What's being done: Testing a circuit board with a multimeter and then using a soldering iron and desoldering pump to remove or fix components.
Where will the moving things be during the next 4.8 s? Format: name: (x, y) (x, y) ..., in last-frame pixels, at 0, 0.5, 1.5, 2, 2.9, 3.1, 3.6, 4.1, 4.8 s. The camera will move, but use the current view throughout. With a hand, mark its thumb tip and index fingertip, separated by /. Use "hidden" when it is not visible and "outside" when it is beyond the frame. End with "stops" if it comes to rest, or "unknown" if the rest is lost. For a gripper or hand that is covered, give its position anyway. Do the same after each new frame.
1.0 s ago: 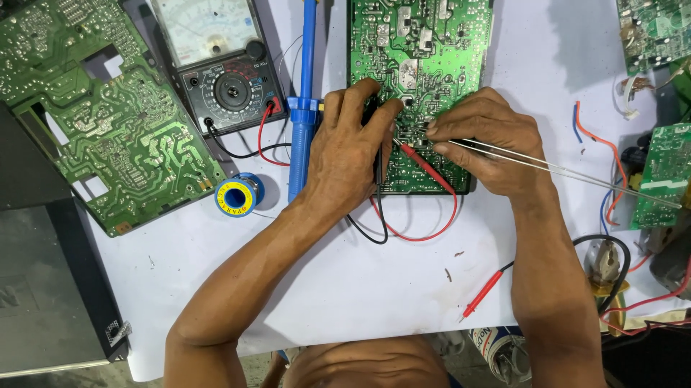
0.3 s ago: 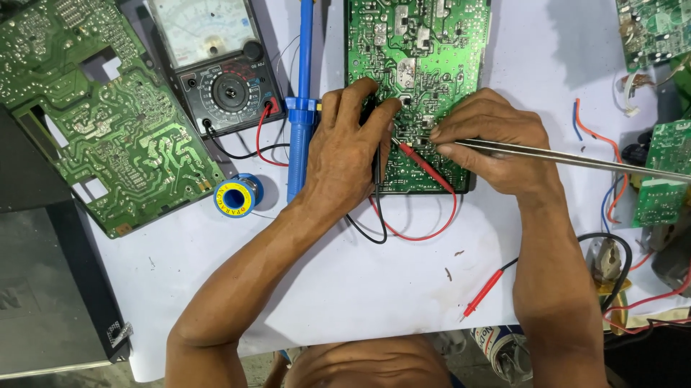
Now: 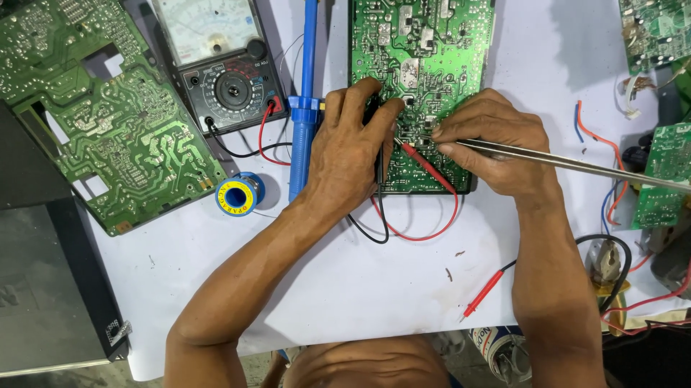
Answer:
right hand: (435, 147)/(435, 141) (435, 147)/(436, 141) (434, 148)/(436, 143) (449, 142)/(451, 137) (453, 140)/(456, 136) (450, 143)/(455, 140) (444, 143)/(445, 137) (439, 145)/(441, 136) (456, 134)/(457, 133)

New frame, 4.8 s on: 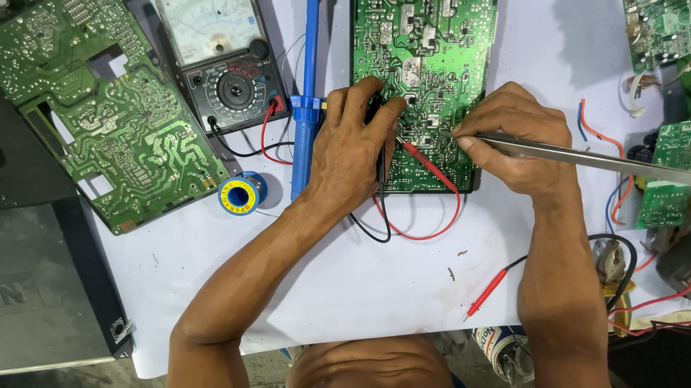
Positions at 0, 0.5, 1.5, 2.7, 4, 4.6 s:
long metal tweezers: (579, 157) (576, 163) (580, 141) (580, 150) (574, 151) (573, 152)
right hand: (457, 132)/(458, 131) (455, 128)/(458, 125) (468, 120)/(470, 120) (459, 133)/(463, 128) (452, 138)/(456, 132) (453, 131)/(457, 125)

